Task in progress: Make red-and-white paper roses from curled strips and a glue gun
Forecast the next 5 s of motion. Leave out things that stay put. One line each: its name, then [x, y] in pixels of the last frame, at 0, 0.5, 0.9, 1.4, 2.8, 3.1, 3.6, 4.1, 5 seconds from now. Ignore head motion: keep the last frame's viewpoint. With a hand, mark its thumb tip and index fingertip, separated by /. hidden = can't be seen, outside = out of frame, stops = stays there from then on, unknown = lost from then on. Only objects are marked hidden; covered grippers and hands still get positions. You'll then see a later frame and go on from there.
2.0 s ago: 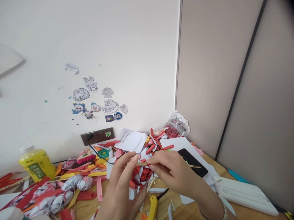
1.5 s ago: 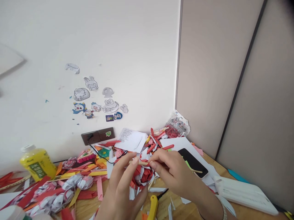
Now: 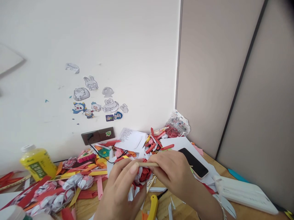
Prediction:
red-and-white paper rose: [142, 175] [143, 173] [140, 169] [151, 157] [149, 171] [155, 177] [155, 174] [158, 175] [159, 174]
thin wooden stick: [165, 167] [169, 164] [161, 159] [175, 148] [179, 165] [180, 171] [179, 168] [187, 172] [179, 168]
left hand: [135, 177]/[137, 165] [135, 175]/[147, 160] [138, 173]/[138, 153] [142, 165]/[127, 141] [147, 174]/[148, 148] [149, 180]/[154, 150] [156, 179]/[156, 149] [154, 180]/[157, 148] [148, 180]/[145, 137]
right hand: [150, 164]/[147, 166] [151, 162]/[149, 167] [148, 157]/[144, 154] [160, 146]/[157, 150] [181, 166]/[167, 161] [173, 170]/[165, 171] [169, 165]/[163, 166] [176, 166]/[166, 165] [174, 167]/[164, 163]

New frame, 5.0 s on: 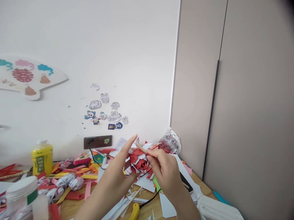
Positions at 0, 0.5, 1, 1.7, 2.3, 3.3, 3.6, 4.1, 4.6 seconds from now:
red-and-white paper rose: [141, 161] [141, 160] [141, 159] [141, 158] [141, 159] [142, 151] [143, 156] [139, 151] [144, 150]
thin wooden stick: [153, 158] [158, 155] [158, 157] [161, 153] [159, 151] [160, 147] [159, 148] [163, 148] [162, 146]
left hand: [133, 166]/[137, 136] [133, 167]/[138, 138] [134, 165]/[139, 139] [134, 165]/[139, 138] [133, 164]/[139, 139] [146, 156]/[140, 140] [134, 162]/[138, 151] [143, 155]/[135, 149] [143, 158]/[137, 146]
right hand: [150, 155]/[145, 155] [151, 154]/[149, 153] [151, 152]/[147, 156] [152, 150]/[149, 150] [152, 152]/[148, 150] [153, 143]/[150, 149] [152, 146]/[149, 151] [154, 144]/[152, 141] [153, 144]/[151, 145]

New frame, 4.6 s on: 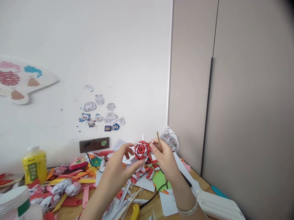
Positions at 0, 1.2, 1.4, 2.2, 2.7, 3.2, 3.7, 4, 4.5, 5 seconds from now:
red-and-white paper rose: [142, 150] [138, 155] stops
thin wooden stick: [160, 145] [156, 151] [156, 153] [155, 153] [155, 158] [157, 152] [155, 155] [157, 153] [154, 162] [155, 160]
left hand: [141, 158]/[134, 146] [136, 156]/[137, 147] [136, 156]/[137, 147] [134, 154]/[137, 147] [131, 156]/[136, 147] stops
right hand: [150, 144]/[148, 145] [147, 152]/[145, 153] [147, 152]/[144, 156] [146, 152]/[144, 154] [148, 152]/[143, 155] [148, 152]/[145, 154] [148, 152]/[144, 155] [149, 152]/[148, 159] [149, 153]/[143, 153] [148, 152]/[142, 153]

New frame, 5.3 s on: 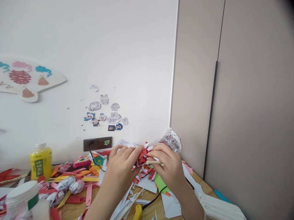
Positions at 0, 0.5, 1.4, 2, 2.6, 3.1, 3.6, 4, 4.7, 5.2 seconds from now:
thin wooden stick: [162, 163] [160, 156] [158, 156] [161, 159] [161, 158] [161, 157] [161, 158] [162, 159] [161, 158] [161, 156]
right hand: [150, 156]/[146, 158] [152, 153]/[151, 160] [151, 152]/[149, 159] [149, 153]/[147, 156] [149, 151]/[147, 155] stops

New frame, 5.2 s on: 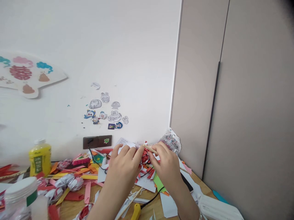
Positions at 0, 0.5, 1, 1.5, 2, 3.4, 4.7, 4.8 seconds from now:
thin wooden stick: [162, 156] [164, 160] [163, 158] [161, 158] [164, 160] [162, 162] stops
left hand: [135, 155]/[143, 149] [135, 155]/[143, 148] [133, 157]/[143, 150] [135, 158]/[144, 148] [138, 160]/[144, 147] [132, 157]/[140, 139] [133, 162]/[143, 142] [133, 163]/[143, 143]
right hand: [150, 149]/[148, 153] [151, 150]/[145, 152] [151, 149]/[148, 153] [151, 150]/[147, 152] [153, 152]/[146, 149] [145, 160]/[141, 151] [151, 159]/[142, 153] [151, 157]/[144, 156]

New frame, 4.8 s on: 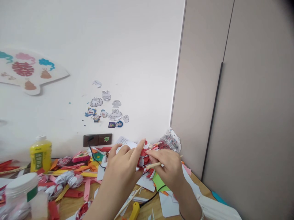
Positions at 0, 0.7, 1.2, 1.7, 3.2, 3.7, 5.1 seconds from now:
red-and-white paper rose: [143, 156] [146, 157] [146, 151] [149, 151] [148, 150] [147, 152] [110, 173]
thin wooden stick: [163, 163] [166, 161] [166, 153] [167, 155] [169, 162] [170, 152] [152, 163]
left hand: [133, 162]/[143, 142] [136, 159]/[149, 146] [140, 153]/[144, 140] [141, 155]/[149, 147] [142, 156]/[147, 144] [144, 159]/[143, 143] [110, 174]/[113, 176]
right hand: [152, 156]/[144, 155] [154, 157]/[149, 161] [157, 147]/[154, 149] [159, 149]/[154, 148] [161, 156]/[152, 144] [160, 152]/[155, 138] [151, 166]/[145, 164]

